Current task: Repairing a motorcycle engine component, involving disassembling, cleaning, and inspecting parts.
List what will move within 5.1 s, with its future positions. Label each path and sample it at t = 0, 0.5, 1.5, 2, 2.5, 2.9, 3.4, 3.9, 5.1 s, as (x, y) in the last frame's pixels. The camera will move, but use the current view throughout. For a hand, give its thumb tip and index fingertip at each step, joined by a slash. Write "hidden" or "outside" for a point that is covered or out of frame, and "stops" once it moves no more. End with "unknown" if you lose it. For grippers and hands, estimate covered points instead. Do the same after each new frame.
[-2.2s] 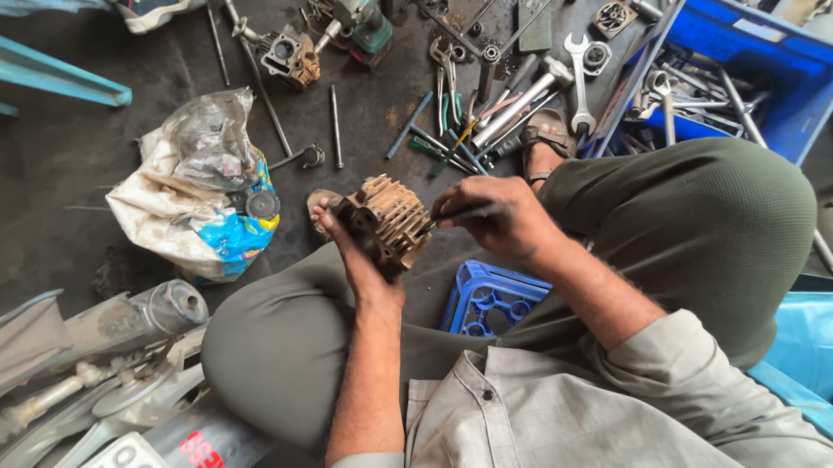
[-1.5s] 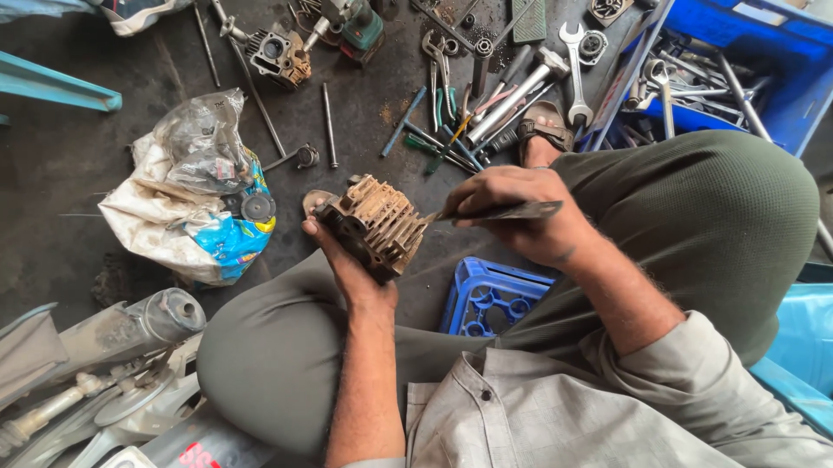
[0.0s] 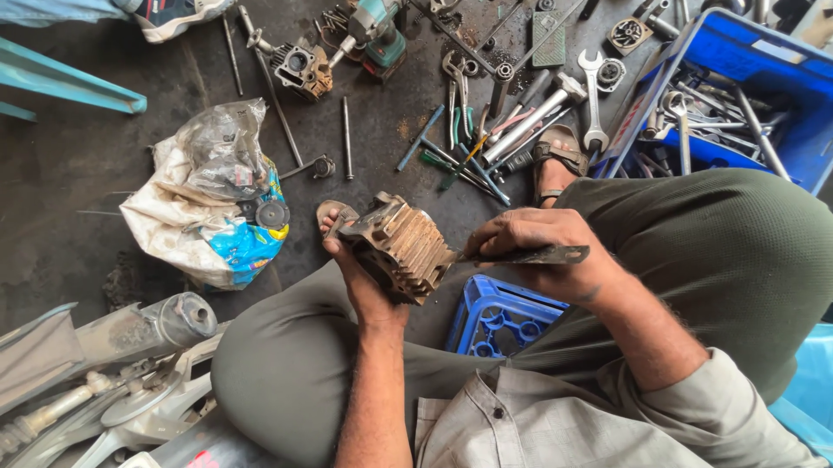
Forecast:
flat dark metal scraper blade: (523, 256) (498, 265) (523, 241) (519, 247) (510, 224) (505, 252) (514, 246) (508, 245) (477, 270)
left hand: (324, 250)/(340, 211) (329, 248)/(345, 214) (331, 247)/(343, 223) (331, 251)/(361, 220) (328, 250)/(349, 216) (331, 251)/(366, 214) (333, 250)/(358, 220) (334, 245)/(353, 220) (345, 235)/(370, 225)
right hand: (486, 271)/(492, 254) (477, 269)/(470, 254) (486, 250)/(480, 239) (483, 253)/(477, 242) (473, 241)/(474, 231) (468, 261)/(467, 252) (476, 256)/(475, 247) (472, 255)/(471, 244) (478, 281)/(448, 247)

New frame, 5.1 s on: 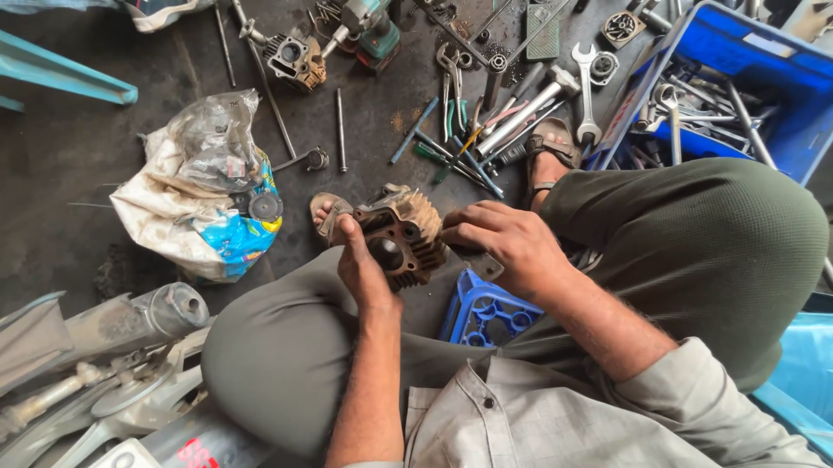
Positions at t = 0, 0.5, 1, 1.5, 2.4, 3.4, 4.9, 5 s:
rusty finned engine cylinder block: (400, 238) (405, 241) (417, 259) (423, 223) (418, 224) stops
flat dark metal scraper blade: (474, 256) (458, 240) (458, 247) (461, 217) (436, 226) (450, 240) (440, 231) (437, 234)
left hand: (342, 221)/(367, 213) (358, 221)/(380, 222) (387, 232)/(377, 248) (405, 196)/(373, 223) (407, 198)/(392, 221) (431, 208)/(380, 218) (443, 214)/(388, 225) (442, 212)/(387, 224)
right hand: (475, 268)/(444, 234) (464, 247)/(445, 232) (438, 258)/(452, 249) (444, 219)/(452, 221) (426, 232)/(421, 223) (450, 242)/(442, 237) (439, 246)/(435, 244) (439, 244)/(437, 243)

